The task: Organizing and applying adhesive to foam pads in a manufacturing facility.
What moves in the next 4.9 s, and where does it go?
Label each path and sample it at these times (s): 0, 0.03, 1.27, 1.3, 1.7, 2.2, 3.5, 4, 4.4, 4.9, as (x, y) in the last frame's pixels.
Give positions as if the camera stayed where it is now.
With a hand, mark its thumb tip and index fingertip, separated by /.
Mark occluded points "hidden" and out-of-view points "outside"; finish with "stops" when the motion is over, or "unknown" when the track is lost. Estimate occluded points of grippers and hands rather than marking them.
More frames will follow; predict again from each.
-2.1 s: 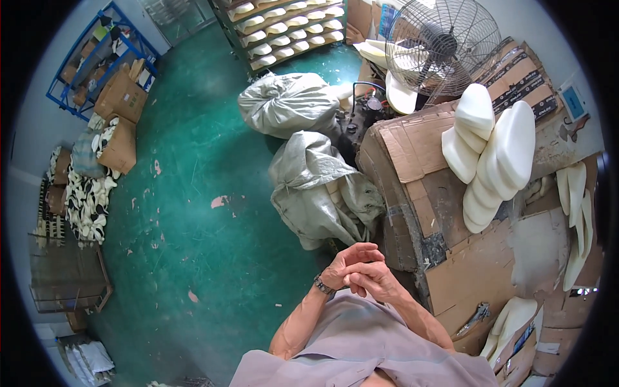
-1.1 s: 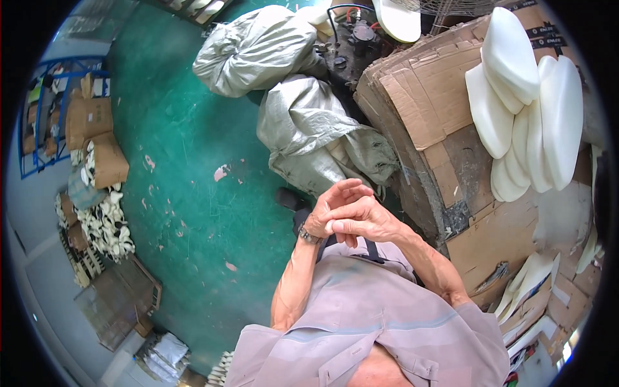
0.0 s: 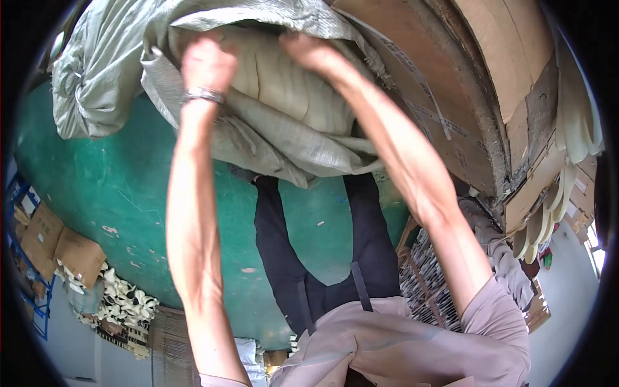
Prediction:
open woven sack: (261, 97) (235, 109) (371, 193) stops
stack of white foam pads: (282, 85) (282, 85) (286, 123) (287, 123) (293, 134) (308, 130) (420, 318) (503, 314) (520, 274) (538, 250)
white foam seat pad: hidden hidden hidden hidden hidden hidden (389, 339) (511, 326) (533, 270) (552, 249)
left hand: (207, 66)/(194, 64) (228, 66)/(212, 59) (270, 108)/(257, 114) (271, 108)/(257, 114) (284, 108)/(255, 116) (290, 99)/(260, 106) (420, 342)/(372, 333) (489, 344)/(473, 332) (513, 289)/(504, 276) (535, 250)/(549, 223)
right hand: (252, 59)/(256, 47) (250, 64)/(256, 48) (315, 136)/(318, 133) (315, 139)/(319, 134) (313, 148)/(321, 138) (328, 143)/(329, 138) (435, 333)/(435, 307) (487, 331)/(498, 316) (517, 292)/(520, 275) (525, 285)/(529, 261)

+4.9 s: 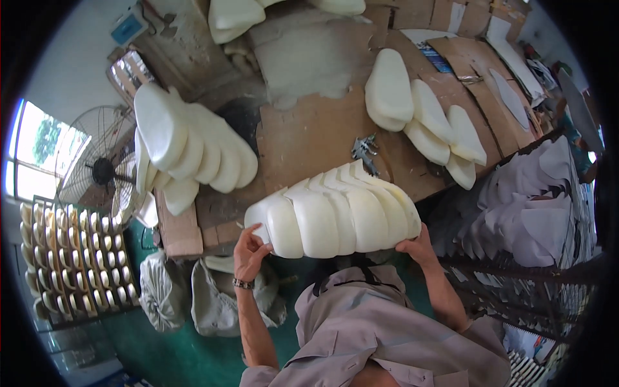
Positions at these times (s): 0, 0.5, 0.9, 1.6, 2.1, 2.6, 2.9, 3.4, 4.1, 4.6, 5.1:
stack of white foam pads: (334, 215) (350, 186) (313, 150) (313, 147) (318, 151) (320, 148) (320, 145) (318, 140) (322, 152) stops
white foam seat pad: (271, 224) (311, 203) (313, 174) (317, 162) (323, 170) (328, 168) (328, 158) (332, 162) (338, 169) (333, 142) (325, 146)
metal adhesive spray gun: (366, 152) (366, 152) (366, 152) (365, 153) (373, 167) (365, 163) (367, 149) (373, 152) (383, 158) (401, 179) (439, 213)
left hand: (271, 246)/(258, 222) (319, 220)/(310, 171) (322, 185)/(281, 162) (309, 141)/(277, 141) (316, 151)/(283, 148) (323, 182)/(293, 172) (323, 164)/(291, 153) (333, 172)/(295, 161) (338, 178)/(301, 169) (331, 155)/(291, 139) (319, 150)/(289, 148)
right hand: (396, 248)/(392, 214) (409, 180)/(404, 170) (340, 91)/(334, 105) (374, 174)/(380, 164) (374, 188)/(380, 188) (358, 186)/(365, 189) (357, 173)/(364, 175) (366, 176)/(371, 177) (376, 183)/(377, 185) (393, 202)/(391, 202) (418, 223)/(413, 232)

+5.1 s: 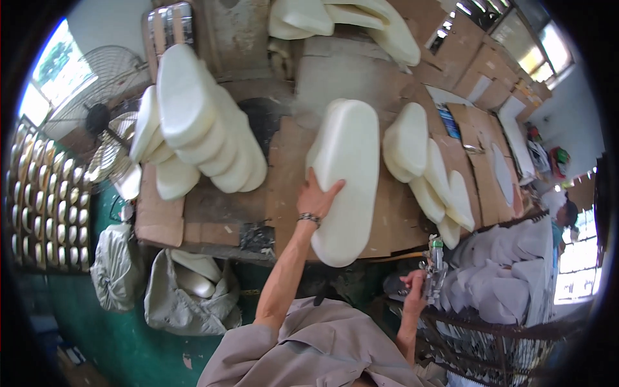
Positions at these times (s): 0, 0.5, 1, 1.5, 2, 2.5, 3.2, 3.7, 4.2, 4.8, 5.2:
white foam seat pad: (346, 182) (342, 185) (342, 185) (342, 185) (342, 185) (342, 185) (342, 185) (342, 185) (341, 188) (431, 143) (411, 153)
metal adhesive spray gun: (434, 268) (448, 289) (450, 284) (439, 327) (438, 343) (434, 353) (426, 368) (431, 367) (448, 345) (444, 332) (441, 328)
left hand: (342, 185)/(308, 170) (296, 251)/(292, 250) (283, 312)/(285, 317) (279, 303)/(277, 304) (281, 300)/(280, 299) (279, 306)/(279, 308) (290, 300)/(288, 297) (303, 263)/(299, 254) (317, 256)/(316, 245) (417, 181)/(413, 164) (407, 211)/(403, 203)
right hand: (417, 273)/(409, 279) (435, 303)/(445, 282) (433, 319)/(433, 304) (431, 338)/(449, 314) (428, 352)/(447, 330) (429, 361)/(444, 340) (424, 372)/(435, 355) (429, 373)/(437, 356) (442, 353)/(453, 333) (438, 339)/(453, 321) (435, 337)/(449, 315)

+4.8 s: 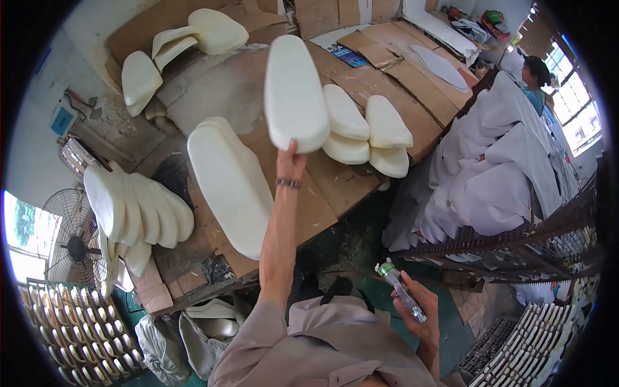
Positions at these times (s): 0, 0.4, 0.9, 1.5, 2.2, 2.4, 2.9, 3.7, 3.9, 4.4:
white foam seat pad: (295, 94) (296, 114) stops
white foam seat pad: (230, 191) (230, 191) (230, 191) (230, 191) (230, 191) (230, 191) (234, 191) (345, 94) (345, 117) (346, 115)
metal adhesive spray gun: (400, 289) (384, 289) (354, 299) (371, 313) (384, 323) (388, 325) (403, 306) (400, 296) (396, 298) (351, 293)
left hand: (295, 140)/(287, 127) (317, 170)/(315, 165) (284, 334)/(282, 336) (282, 304)/(280, 302) (285, 306)/(283, 303) (272, 288)/(269, 283) (251, 256)/(250, 249) (340, 139)/(334, 128) (340, 140)/(338, 136) (277, 297)/(277, 295)
right hand: (399, 300)/(404, 272) (383, 303)/(385, 270) (364, 304)/(354, 277) (379, 327)/(374, 290) (394, 331)/(379, 306) (397, 333)/(385, 306) (403, 317)/(399, 291) (397, 309)/(404, 280) (394, 311)/(400, 282) (358, 300)/(348, 273)

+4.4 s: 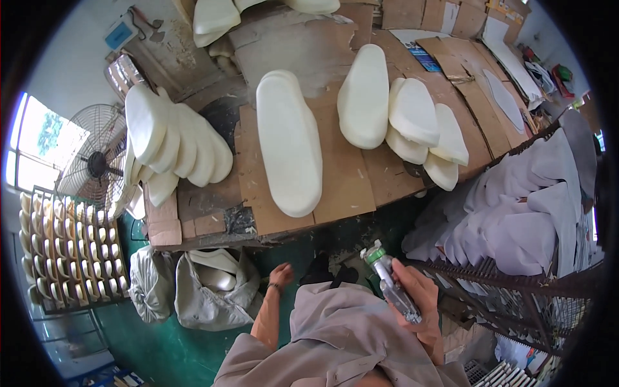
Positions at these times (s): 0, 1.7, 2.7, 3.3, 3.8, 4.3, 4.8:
white foam seat pad: (289, 145) (289, 145) (319, 112) (373, 89) stops
metal adhesive spray gun: (391, 281) (407, 327) (412, 283) (405, 279) (391, 265) (390, 302) (404, 309)
left hand: (289, 266)/(290, 264) (295, 268)/(294, 264) (310, 184)/(310, 167) (363, 129)/(359, 126) (285, 288)/(282, 288) (285, 277)/(287, 277) (289, 282)/(288, 279)
right hand: (393, 290)/(398, 259) (403, 348)/(407, 311) (408, 294)/(419, 267) (401, 291)/(412, 260) (388, 277)/(394, 244) (391, 309)/(398, 280) (406, 318)/(407, 292)

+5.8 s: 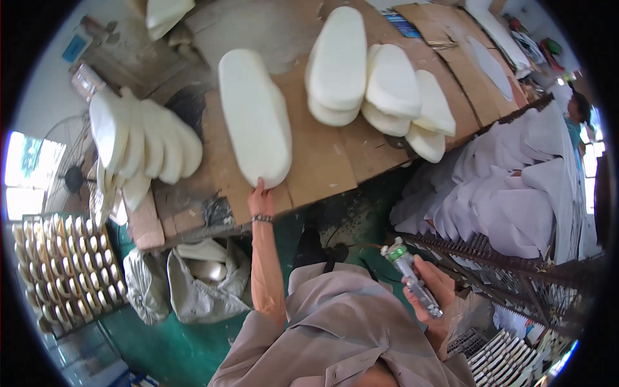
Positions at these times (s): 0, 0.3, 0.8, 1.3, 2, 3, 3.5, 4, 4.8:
white foam seat pad: (254, 118) (281, 88) (456, 72) (457, 113) (466, 132) (446, 103) stops
metal adhesive spray gun: (411, 277) (409, 255) (413, 272) (419, 301) (416, 313) (415, 270) (421, 293) (371, 281) (357, 260)
left hand: (263, 178)/(261, 173) (258, 155)/(258, 142) (444, 106)/(438, 92) (445, 120)/(439, 113) (462, 165)/(450, 160) (430, 112)/(430, 111) (399, 174)/(401, 170) (279, 278)/(277, 277) (269, 247)/(270, 246)
right hand: (409, 285)/(417, 256) (405, 283)/(413, 236) (405, 294)/(423, 255) (411, 311)/(431, 287) (406, 323)/(429, 302) (410, 287)/(426, 259) (416, 301)/(430, 278) (372, 291)/(376, 262) (352, 272)/(360, 239)

